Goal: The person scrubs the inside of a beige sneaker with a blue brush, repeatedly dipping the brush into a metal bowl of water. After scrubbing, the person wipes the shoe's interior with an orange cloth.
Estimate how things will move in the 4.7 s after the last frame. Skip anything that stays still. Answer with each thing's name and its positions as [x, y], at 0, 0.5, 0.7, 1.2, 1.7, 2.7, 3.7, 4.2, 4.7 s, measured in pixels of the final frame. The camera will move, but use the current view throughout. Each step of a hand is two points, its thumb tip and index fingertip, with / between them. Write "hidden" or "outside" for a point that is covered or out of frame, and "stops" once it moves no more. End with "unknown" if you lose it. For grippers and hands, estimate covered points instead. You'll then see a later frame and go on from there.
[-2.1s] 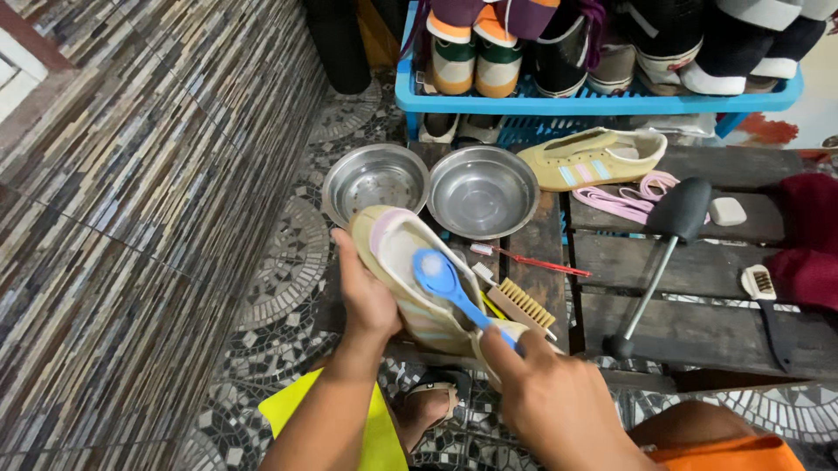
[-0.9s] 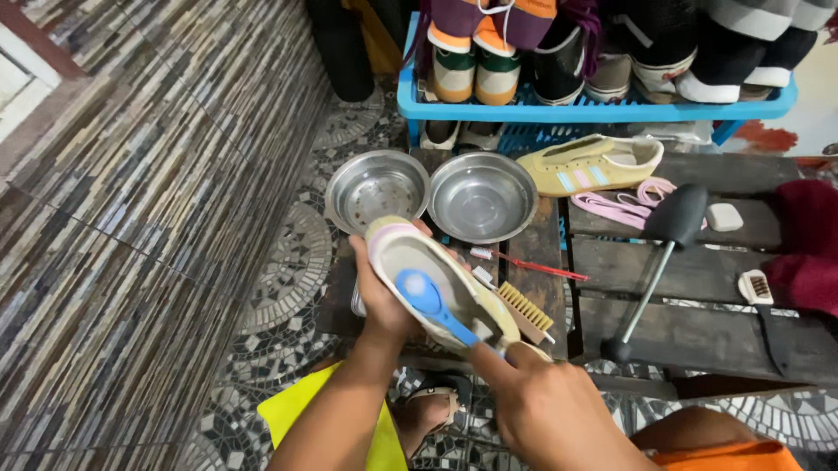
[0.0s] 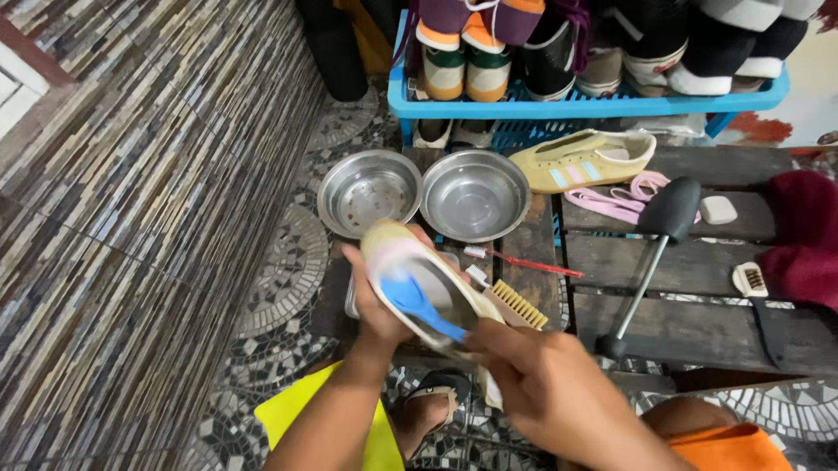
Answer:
beige sneaker with pastel stripes: [429, 294] [419, 283] [423, 292] [440, 297] [432, 292] [433, 292] [433, 303] [429, 296] [409, 266]
blue long-handled brush: [452, 331] [448, 321] [439, 309] [455, 297] [460, 307] [448, 291] [560, 267] [533, 267] [550, 268]
left hand: [343, 249]/[426, 239] [317, 248]/[393, 219] [335, 252]/[413, 228] [362, 254]/[428, 235] [350, 245]/[407, 230] [356, 244]/[428, 223] [333, 237]/[409, 224] [323, 247]/[401, 221] [300, 305]/[343, 242]
right hand: [490, 361]/[464, 345] [498, 390]/[463, 346] [480, 368]/[450, 320] [503, 355]/[466, 312] [502, 361]/[472, 329] [475, 338]/[461, 309] [592, 291]/[580, 275] [544, 285]/[525, 288] [501, 315]/[526, 306]

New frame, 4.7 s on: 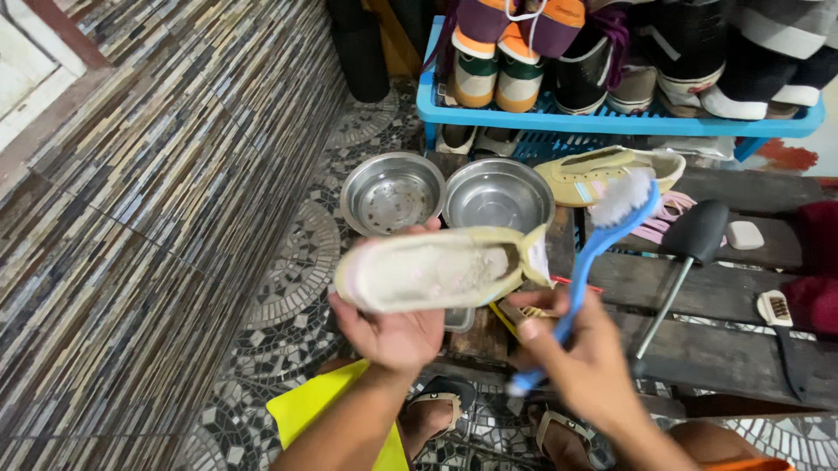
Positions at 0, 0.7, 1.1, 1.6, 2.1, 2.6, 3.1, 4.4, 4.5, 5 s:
beige sneaker with pastel stripes: [443, 270] [518, 293] [491, 306] [421, 284] [337, 267] [341, 269] [343, 265] stops
blue long-handled brush: [579, 281] [614, 275] [599, 270] [584, 265] [501, 294] [489, 293] [496, 292] [502, 282] [502, 292] [505, 281]
left hand: [331, 300]/[379, 241] [467, 334]/[456, 246] [447, 262]/[523, 263] [382, 267]/[428, 235] [279, 241]/[333, 216] [292, 240]/[340, 220] [294, 239]/[341, 219] [284, 236]/[342, 217] stops
right hand: [525, 325]/[551, 318] [557, 299]/[583, 304] [535, 302]/[574, 308] [558, 281]/[562, 298] [504, 302]/[509, 294] [492, 294]/[492, 290] [498, 294]/[503, 299] [510, 289]/[504, 279] [506, 295]/[509, 290] [512, 287]/[511, 280]

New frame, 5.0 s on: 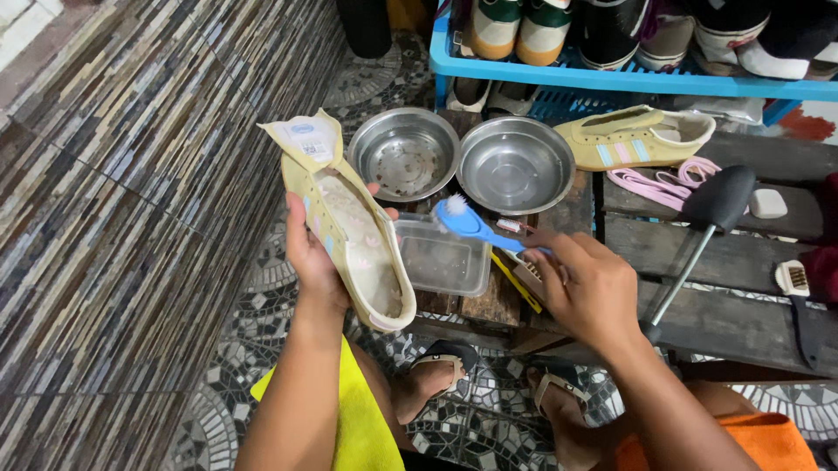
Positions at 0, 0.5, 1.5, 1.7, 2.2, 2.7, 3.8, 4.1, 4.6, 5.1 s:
beige sneaker with pastel stripes: [347, 228] [347, 228] [330, 206] [332, 203] [353, 196] [426, 199] stops
blue long-handled brush: [524, 249] [522, 265] [519, 260] [516, 268] [552, 232] [572, 193] [564, 200] [556, 206] [564, 186] [564, 198]
left hand: [294, 200]/[354, 180] [294, 205]/[347, 186] [282, 201]/[354, 169] [285, 201]/[357, 170] [306, 194]/[366, 164] [381, 177]/[435, 167] [380, 179]/[432, 168] [378, 181]/[430, 170] [379, 181]/[429, 168] [376, 180]/[434, 173]
right hand: [531, 255]/[529, 247] [523, 269]/[527, 262] [527, 267]/[522, 257] [525, 268]/[519, 266] [562, 248]/[559, 234] [570, 194]/[574, 190] [562, 196]/[567, 194] [562, 200]/[559, 199] [573, 186]/[570, 181] [566, 204]/[561, 199]

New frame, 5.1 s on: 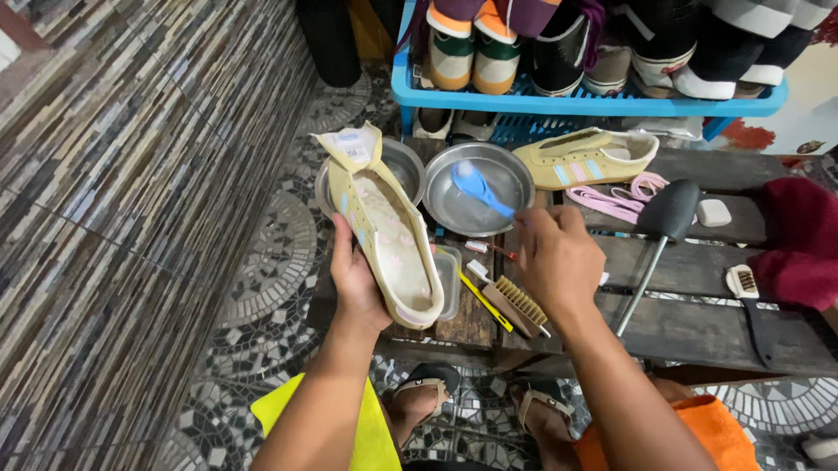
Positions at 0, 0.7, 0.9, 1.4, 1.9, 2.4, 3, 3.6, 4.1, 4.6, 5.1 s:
beige sneaker with pastel stripes: [384, 232] [386, 232] [389, 230] [387, 231] [389, 232] [390, 233] [389, 234] [377, 229] [384, 228] [399, 252] [408, 255]
blue long-handled brush: [521, 220] [528, 210] [522, 228] [529, 215] [521, 231] [529, 214] [526, 213] [499, 291] [488, 319] [460, 317] [474, 328]
left hand: [336, 213]/[396, 202] [339, 217]/[399, 202] [341, 216]/[410, 208] [331, 217]/[406, 208] [335, 218]/[407, 208] [336, 217]/[412, 209] [338, 220]/[414, 212] [320, 226]/[366, 180] [332, 229]/[368, 187] [351, 221]/[433, 223] [355, 225]/[441, 231]
right hand: [524, 226]/[519, 221] [529, 217]/[539, 208] [522, 231]/[528, 225] [528, 220]/[533, 210] [524, 234]/[530, 231] [535, 222]/[538, 215] [532, 220]/[536, 215] [533, 314]/[503, 291] [514, 337]/[486, 315] [523, 403]/[450, 350] [473, 371]/[462, 330]

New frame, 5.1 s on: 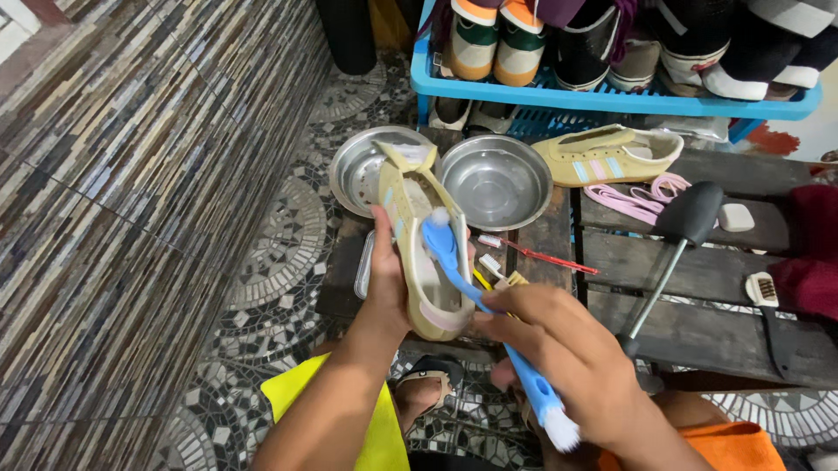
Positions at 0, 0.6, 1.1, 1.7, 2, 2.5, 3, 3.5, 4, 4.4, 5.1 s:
beige sneaker with pastel stripes: [424, 245] [430, 249] [428, 243] [435, 246] [444, 255] [442, 251] [442, 247] [452, 261] [451, 254] [446, 258] [462, 260]
blue long-handled brush: [495, 321] [512, 343] [515, 315] [519, 345] [514, 301] [504, 326] [508, 343] [504, 296] [507, 331] [519, 343] [522, 327]
left hand: [372, 211]/[459, 222] [378, 212]/[457, 208] [375, 209]/[451, 197] [385, 212]/[464, 207] [394, 215]/[471, 209] [390, 212]/[476, 222] [388, 207]/[480, 233] [399, 219]/[491, 250] [405, 216]/[486, 242] [400, 218]/[482, 241] [414, 220]/[501, 253]
right hand: [492, 364]/[483, 322] [507, 386]/[514, 349] [509, 342]/[517, 316] [511, 358]/[512, 354] [510, 320]/[508, 294] [517, 372]/[524, 336] [499, 369]/[500, 351] [491, 326]/[498, 301] [504, 354]/[506, 340] [521, 359]/[516, 336] [513, 350]/[511, 324]

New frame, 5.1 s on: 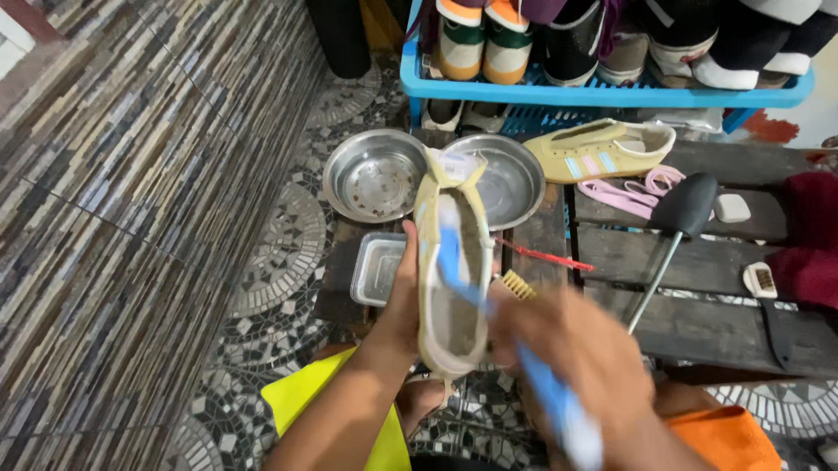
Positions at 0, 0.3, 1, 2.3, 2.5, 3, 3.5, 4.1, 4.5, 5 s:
blue long-handled brush: [505, 330] [501, 307] [496, 335] [493, 319] [493, 360] [502, 350] [493, 296] [510, 332] [485, 360] [490, 326]
right hand: [497, 353]/[495, 327] [495, 335]/[493, 303] [483, 360]/[489, 317] [480, 350]/[482, 318] [482, 391]/[501, 365] [493, 375]/[494, 340] [487, 322]/[488, 293] [503, 358]/[507, 333] [468, 389]/[473, 362] [481, 359]/[483, 320]

